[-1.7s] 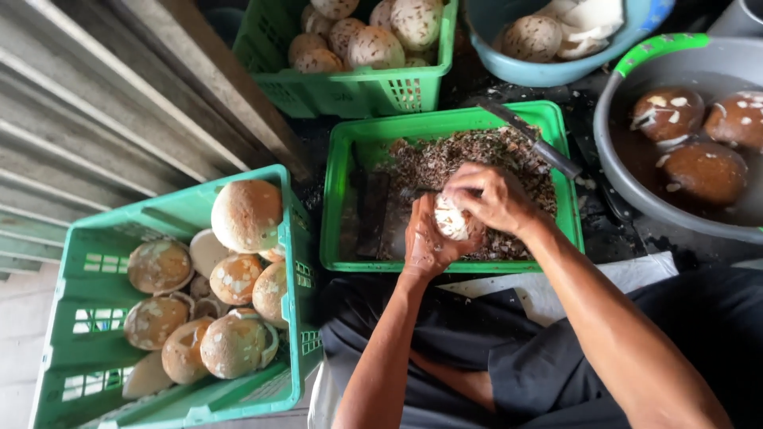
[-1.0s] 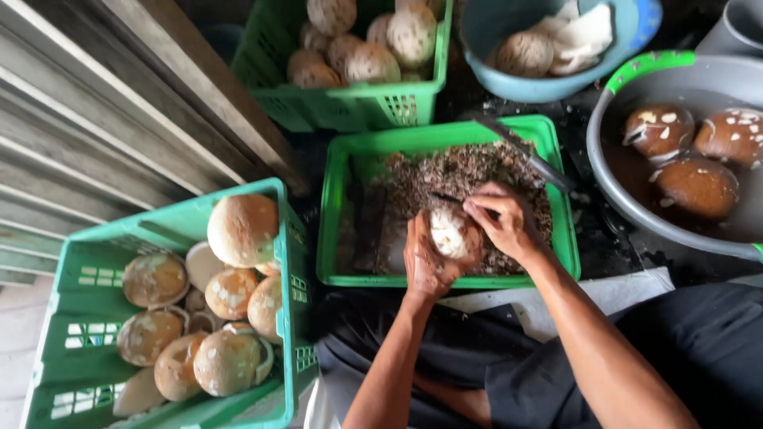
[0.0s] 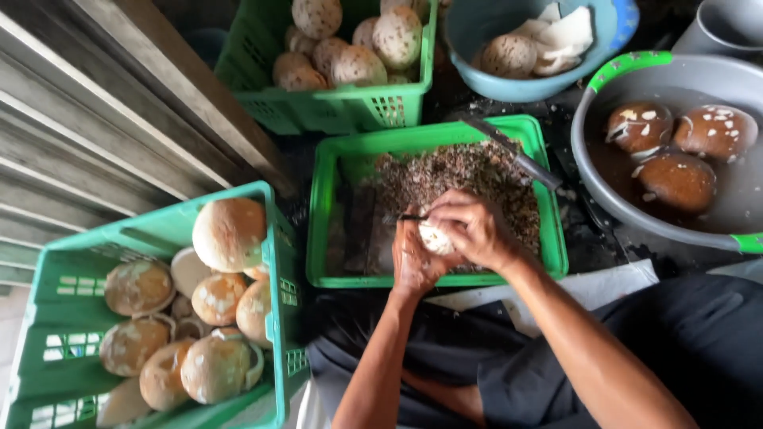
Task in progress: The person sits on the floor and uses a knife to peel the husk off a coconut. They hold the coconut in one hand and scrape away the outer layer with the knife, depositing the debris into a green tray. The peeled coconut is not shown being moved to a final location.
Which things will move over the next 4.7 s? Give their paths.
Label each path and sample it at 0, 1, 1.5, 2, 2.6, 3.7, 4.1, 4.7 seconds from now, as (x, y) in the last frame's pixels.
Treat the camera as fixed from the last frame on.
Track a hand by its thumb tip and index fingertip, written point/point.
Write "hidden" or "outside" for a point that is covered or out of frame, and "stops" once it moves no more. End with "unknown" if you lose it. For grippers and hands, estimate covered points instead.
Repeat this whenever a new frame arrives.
small curved peeling knife: (422, 218) (485, 199) (435, 200) (432, 202) (447, 206) (449, 194) (433, 200) (424, 203)
right hand: (430, 220)/(427, 223) (492, 208)/(486, 209) (440, 206)/(439, 202) (439, 211)/(440, 213) (451, 212)/(450, 209) (446, 201)/(447, 207) (439, 205)/(438, 207) (432, 205)/(432, 202)

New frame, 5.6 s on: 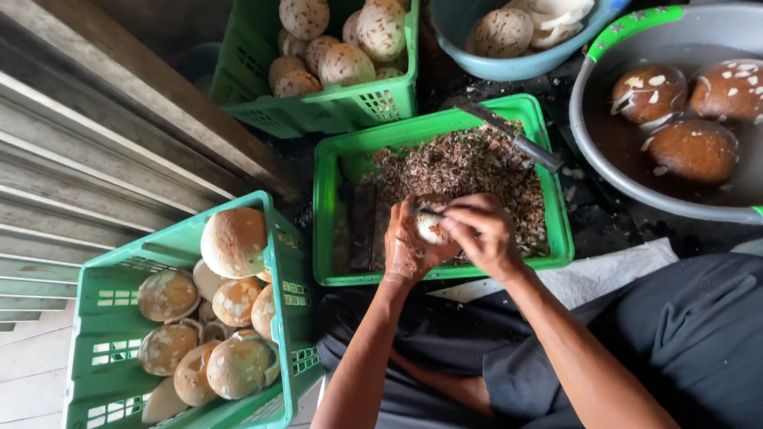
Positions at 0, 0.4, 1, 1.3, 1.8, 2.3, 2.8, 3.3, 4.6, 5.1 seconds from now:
small curved peeling knife: (436, 213) (427, 191) (450, 189) (456, 196) (437, 185) (445, 200) (467, 189) (401, 209) (410, 198) (436, 189)
left hand: (460, 247)/(415, 194) (459, 237)/(418, 197) (442, 250)/(404, 199) (443, 245)/(411, 192) (454, 241)/(417, 193) (451, 241)/(419, 204) (448, 250)/(403, 180) (452, 235)/(411, 195) (452, 243)/(413, 197) (452, 240)/(415, 186)
right hand: (445, 222)/(444, 217) (430, 195)/(427, 189) (451, 191)/(450, 195) (460, 198)/(461, 193) (441, 193)/(443, 188) (448, 207)/(448, 202) (473, 197)/(473, 194) (410, 211)/(411, 214) (434, 206)/(429, 206) (433, 193)/(433, 190)

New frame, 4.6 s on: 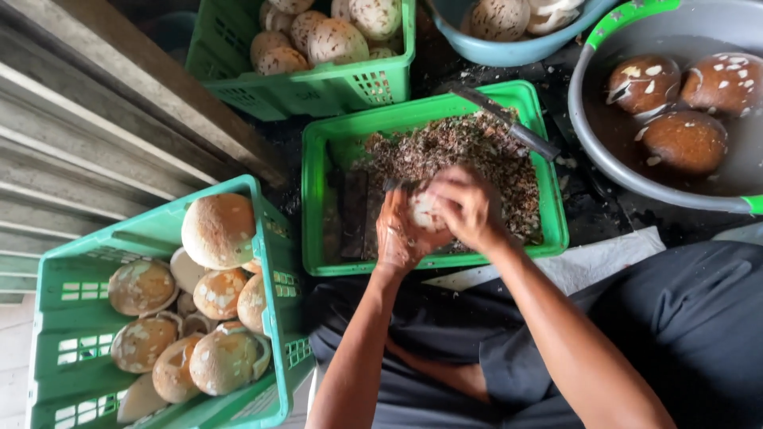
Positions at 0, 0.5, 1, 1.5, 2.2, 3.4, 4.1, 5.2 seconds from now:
small curved peeling knife: (409, 186) (437, 177) (429, 185) (452, 172) (441, 170) (457, 184) (438, 172) (412, 198)
right hand: (435, 194)/(429, 194) (434, 181)/(434, 178) (431, 191)/(432, 186) (463, 178)/(463, 177) (446, 177)/(443, 178) (459, 190)/(457, 186) (438, 179)/(445, 173) (416, 203)/(416, 199)

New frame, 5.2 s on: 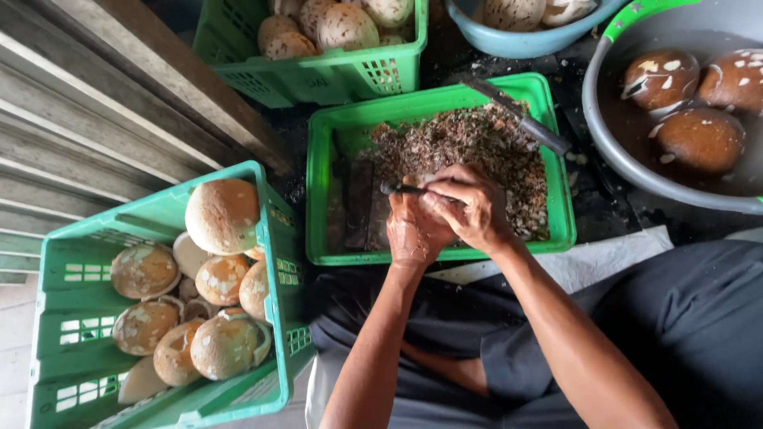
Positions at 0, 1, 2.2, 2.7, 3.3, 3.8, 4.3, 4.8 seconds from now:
speckled partly peeled coconut: (435, 207) (434, 206) (440, 197) (434, 201) (435, 197) (434, 192) (444, 202) (442, 197)
small curved peeling knife: (420, 191) (426, 183) (455, 160) (450, 169) (433, 171) (454, 165) (427, 169) (460, 173)
left hand: (460, 220)/(414, 178) (457, 226)/(424, 176) (461, 224)/(421, 167) (455, 228)/(410, 178) (457, 227)/(420, 170) (458, 223)/(415, 163) (470, 230)/(429, 188) (463, 227)/(413, 173)
right hand: (424, 196)/(424, 192) (428, 188)/(426, 183) (455, 168)/(452, 167) (454, 178)/(452, 176) (443, 181)/(442, 180) (455, 169)/(454, 165) (434, 174)/(433, 173) (466, 176)/(462, 180)

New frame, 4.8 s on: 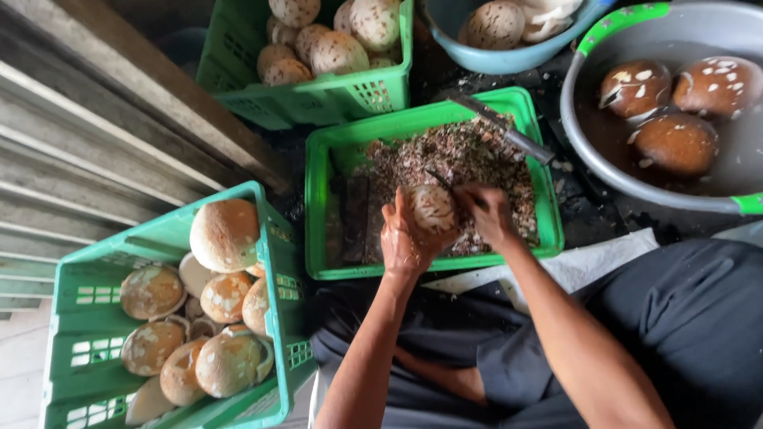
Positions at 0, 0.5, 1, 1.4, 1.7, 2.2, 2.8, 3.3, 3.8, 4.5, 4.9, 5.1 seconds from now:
small curved peeling knife: (448, 187) (475, 169) (477, 164) (474, 166) (475, 166) (429, 186) (466, 172) (405, 202) (430, 187) (443, 181) (434, 190) (451, 184)
left hand: (453, 239)/(403, 189) (456, 244)/(411, 186) (459, 246)/(412, 187) (457, 244)/(412, 187) (456, 241)/(410, 187) (458, 239)/(406, 191) (449, 242)/(396, 192) (450, 230)/(413, 190) (451, 231)/(412, 195) (448, 218)/(407, 182) (449, 228)/(403, 192) (455, 233)/(404, 195)
right hand: (454, 190)/(451, 194) (476, 173)/(475, 175) (473, 169)/(472, 170) (475, 170)/(472, 170) (476, 170)/(474, 171) (430, 196)/(429, 199) (468, 179)/(461, 176) (416, 209)/(417, 207) (434, 198)/(434, 199) (445, 189)/(447, 188) (436, 195)/(436, 191) (454, 191)/(448, 189)

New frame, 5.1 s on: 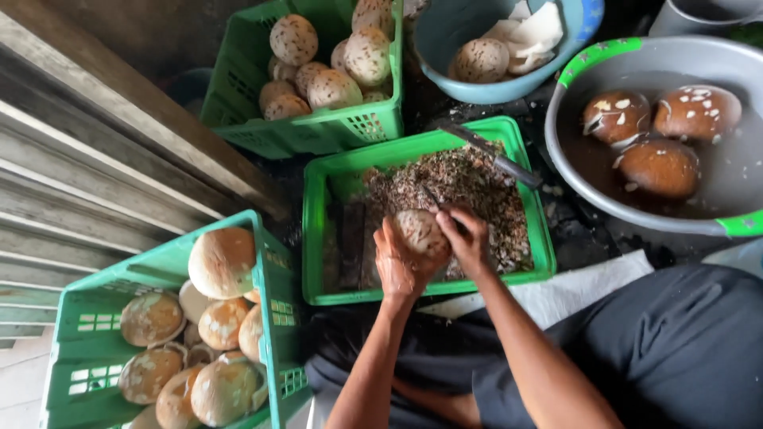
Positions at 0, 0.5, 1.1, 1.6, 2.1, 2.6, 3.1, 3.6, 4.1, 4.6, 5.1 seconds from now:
small curved peeling knife: (436, 206) (460, 198) (407, 200) (418, 198) (452, 195) (404, 205) (420, 203) (437, 204) (400, 194) (438, 206) (434, 200)
left hand: (444, 254)/(393, 216) (416, 268)/(410, 196) (439, 254)/(396, 204) (440, 255)/(393, 202) (441, 252)/(389, 203) (444, 251)/(394, 205) (444, 248)/(395, 208) (440, 255)/(395, 207) (448, 250)/(396, 209) (445, 252)/(394, 209) (440, 258)/(393, 209)
right hand: (439, 213)/(434, 211) (464, 209)/(460, 209) (413, 206)/(413, 207) (421, 205)/(421, 202) (455, 201)/(450, 201) (418, 211)/(414, 211) (425, 209)/(424, 209) (440, 212)/(442, 205) (403, 198)/(406, 191) (443, 213)/(436, 209) (429, 206)/(429, 203)

